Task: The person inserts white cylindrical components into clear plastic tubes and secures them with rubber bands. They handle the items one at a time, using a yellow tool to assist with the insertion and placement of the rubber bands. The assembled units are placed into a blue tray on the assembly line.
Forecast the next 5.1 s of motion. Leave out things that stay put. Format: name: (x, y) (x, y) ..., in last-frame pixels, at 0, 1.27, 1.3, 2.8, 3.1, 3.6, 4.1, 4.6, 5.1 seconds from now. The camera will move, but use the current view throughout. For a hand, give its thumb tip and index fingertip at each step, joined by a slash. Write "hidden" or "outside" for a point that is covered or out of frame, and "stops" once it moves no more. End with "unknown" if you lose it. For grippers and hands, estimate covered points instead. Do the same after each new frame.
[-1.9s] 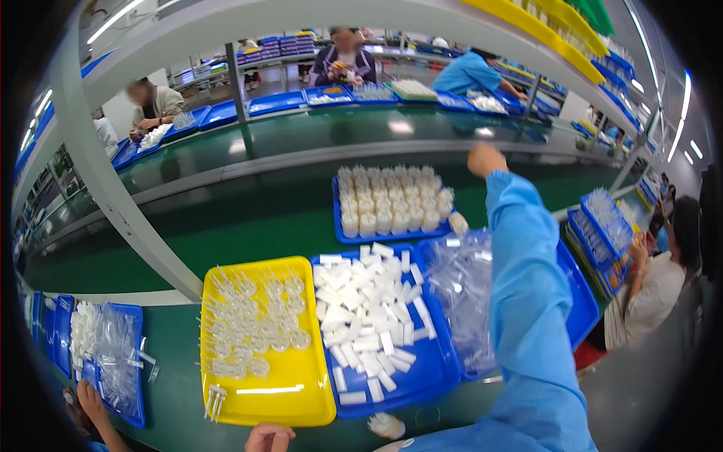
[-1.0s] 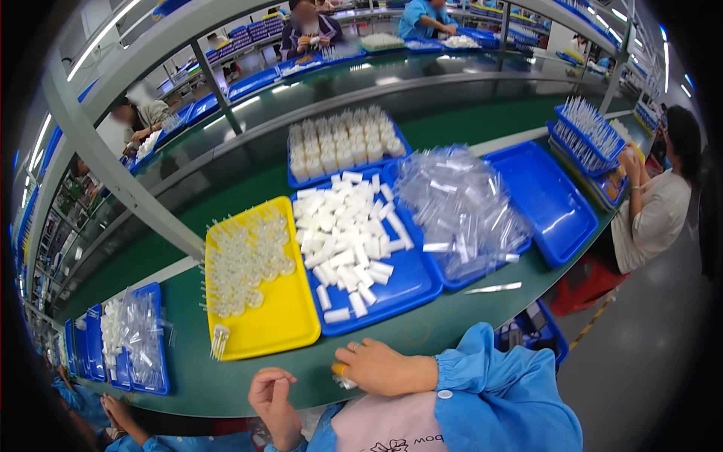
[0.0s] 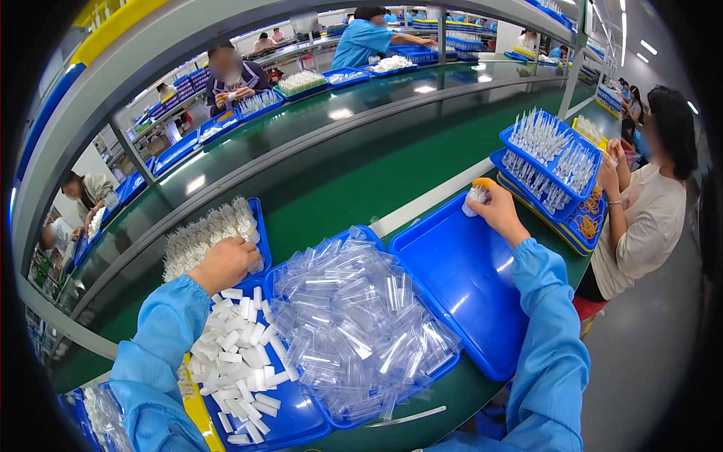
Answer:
round plastic base with prongs: hidden hidden hidden (160, 438) (175, 434) (189, 434) (201, 445) outside outside
clear plastic tube: hidden (415, 418) (422, 414) (375, 446) stops
clear plastic tube: hidden hidden hidden hidden hidden (414, 407) (396, 415) stops
left hand: (243, 268)/(255, 259) (168, 437)/(163, 436) (172, 442)/(167, 443) (163, 448)/(155, 435) (173, 446)/(168, 429) (184, 442)/(178, 429) (204, 451)/(197, 446) outside outside
right hand: (470, 202)/(477, 181) (428, 420)/(430, 399) (430, 424)/(433, 405) (392, 436)/(390, 423) (390, 380)/(401, 368) (410, 412)/(412, 401) (278, 443)/(255, 426) (270, 422)/(247, 407) (200, 312)/(197, 288)

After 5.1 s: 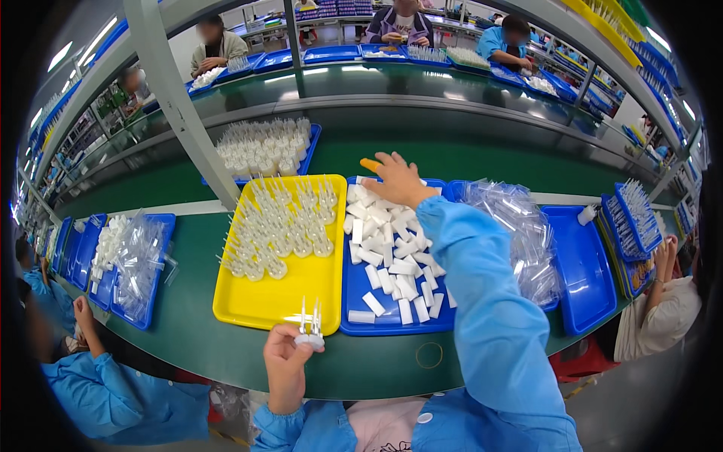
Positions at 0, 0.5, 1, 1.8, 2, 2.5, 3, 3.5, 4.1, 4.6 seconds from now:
round plastic base with prongs: (310, 333) (300, 337) (377, 375) (438, 382) (436, 382) (420, 372) (393, 356) (411, 366) (412, 371) (418, 389)
white cylindrical piece: hidden hidden (469, 329) (466, 355) (457, 371) (433, 357) (405, 340) (428, 353) (429, 361) hidden
white cylindrical piece: hidden hidden hidden hidden hidden hidden (445, 292) (452, 309) (448, 330) (465, 342)
left hand: (310, 342)/(299, 334) (297, 343)/(290, 333) (368, 381)/(362, 374) (429, 393)/(435, 377) (429, 392)/(435, 377) (412, 379)/(412, 362) (386, 361)/(387, 346) (402, 374)/(411, 360) (406, 380)/(414, 357) (423, 396)/(426, 374)
right hand: (365, 183)/(366, 163) (392, 237)/(385, 227) (478, 324)/(466, 309) (484, 348)/(473, 336) (469, 365)/(467, 355) (453, 346)/(447, 325) (456, 290)/(452, 280) (464, 302)/(457, 280) (456, 315)/(450, 304) (465, 322)/(471, 312)

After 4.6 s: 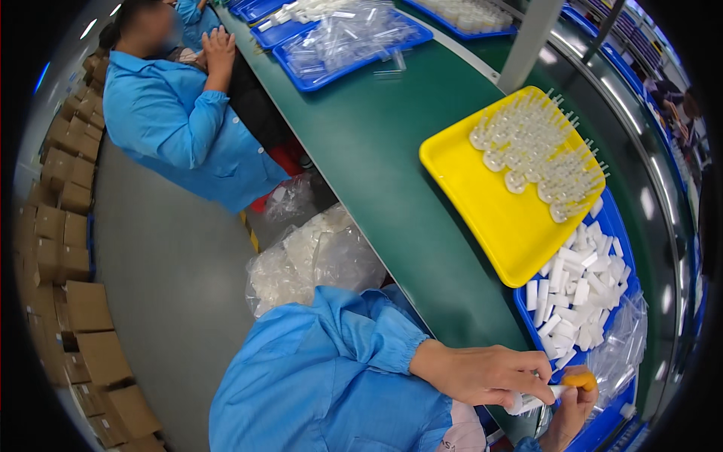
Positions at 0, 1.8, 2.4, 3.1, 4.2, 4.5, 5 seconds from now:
round plastic base with prongs: (519, 403) (525, 351) (547, 383) (545, 383) (522, 327) (529, 358) (525, 365)
white cylindrical piece: hidden (543, 351) (559, 381) hidden hidden hidden hidden
white cylindrical piece: hidden (594, 318) (594, 355) (558, 387) (539, 324) (545, 354) (540, 362)
left hand: (506, 409)/(547, 402) (513, 355)/(533, 341) (531, 382)/(555, 382) (523, 385)/(548, 388) (514, 326)/(526, 313) (516, 357)/(531, 351) (513, 367)/(530, 365)
right hand: (570, 386)/(570, 382) (588, 322)/(600, 308) (606, 358)/(603, 334) (563, 392)/(567, 379) (570, 323)/(576, 311) (587, 324)/(586, 306) (586, 328)/(580, 315)

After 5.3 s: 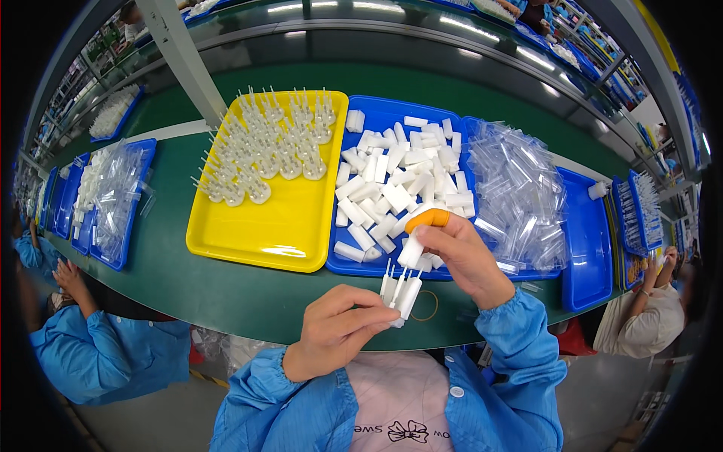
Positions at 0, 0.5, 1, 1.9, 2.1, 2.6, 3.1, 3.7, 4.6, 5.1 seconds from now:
round plastic base with prongs: (393, 313) (379, 307) (368, 300) (373, 305) (374, 306) (380, 299) (369, 292) (351, 279) (376, 285) (412, 310)
white cylindrical piece: (412, 250) (396, 294) (381, 283) (383, 285) (389, 290) hidden hidden hidden hidden hidden
white cylindrical piece: hidden hidden hidden (384, 245) (388, 256) (389, 285) (376, 274) (360, 268) hidden hidden
clear plastic tube: hidden hidden hidden hidden hidden hidden hidden hidden (482, 318) (483, 301)
left hand: (386, 324)/(394, 311) (378, 315)/(374, 288) (358, 306)/(356, 289) (361, 310)/(364, 301) (360, 310)/(368, 301) (382, 322)/(361, 268) (381, 314)/(352, 271) (358, 301)/(328, 255) (355, 291)/(363, 258) (402, 320)/(412, 291)
right hand: (418, 231)/(406, 226) (405, 281)/(401, 280) (396, 243)/(389, 226) (396, 231)/(378, 218) (396, 244)/(383, 232) (391, 297)/(384, 278) (418, 305)/(420, 270) (425, 307)/(425, 278) (486, 321)/(496, 297) (480, 315)/(505, 281)

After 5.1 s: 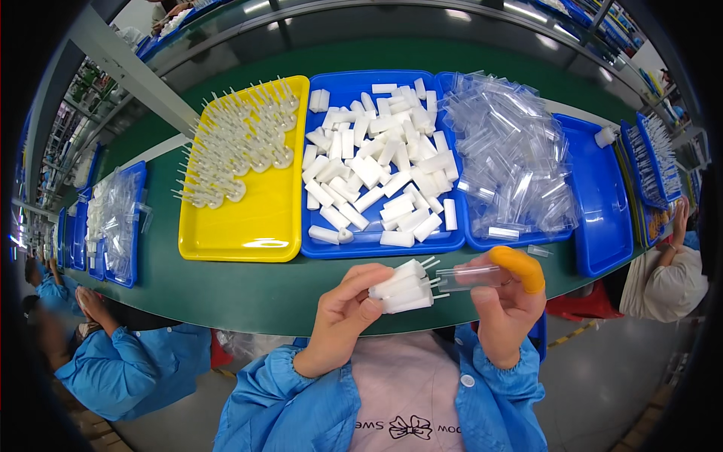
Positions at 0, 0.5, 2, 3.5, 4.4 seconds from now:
round plastic base with prongs: (390, 292) (382, 291) (380, 281) (386, 281) (411, 316)
clear plastic tube: (467, 278) (438, 285) (442, 276) (403, 290) (429, 326)
clear plastic tube: hidden hidden hidden (506, 272) (464, 304)
left hand: (378, 303)/(389, 271) (374, 307)/(379, 273) (374, 296)/(368, 259) (375, 298)/(372, 267) (404, 336)/(405, 286)
right hand: (465, 294)/(491, 253) (440, 305)/(464, 267) (454, 282)/(460, 255) (495, 280)/(505, 271) (478, 310)/(483, 286)

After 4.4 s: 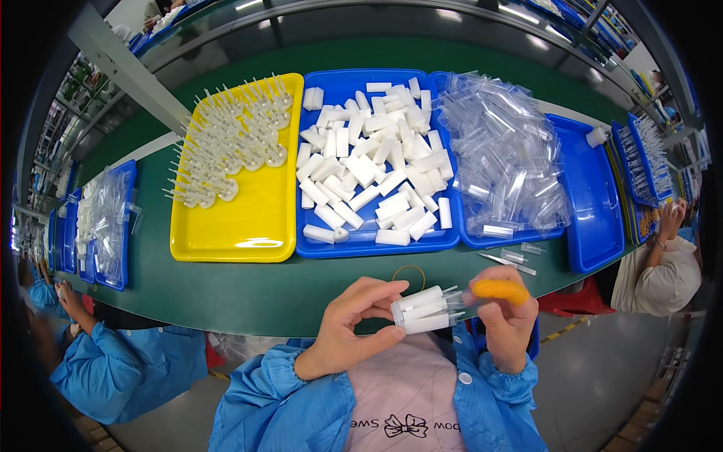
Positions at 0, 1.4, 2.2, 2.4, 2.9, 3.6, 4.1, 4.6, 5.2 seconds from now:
round plastic base with prongs: (409, 314) (411, 294) (411, 301) (410, 304) (413, 314) (396, 294) (398, 293) (413, 308) (417, 312)
clear plastic tube: (461, 301) (460, 298) (453, 307) (449, 311) (438, 314) (411, 304) (413, 304) (432, 317) (437, 322)
clear plastic tube: (512, 257) (512, 257) (512, 257) (512, 257) (512, 257) (521, 259) (526, 261) (493, 290) (494, 289)
left hand: (402, 335)/(402, 285) (403, 318)/(401, 277) (402, 322)/(404, 283) (403, 321)/(404, 287) (407, 336)/(407, 295) (389, 311)/(386, 277) (387, 310)/(384, 279) (406, 329)/(403, 292) (409, 334)/(407, 298)
right hand: (475, 307)/(480, 283) (475, 303)/(484, 279) (470, 311)/(481, 292) (455, 319)/(466, 306) (451, 319)/(461, 298) (492, 281)/(503, 259) (523, 263)/(529, 252) (489, 301)/(501, 263) (489, 302)/(511, 265)

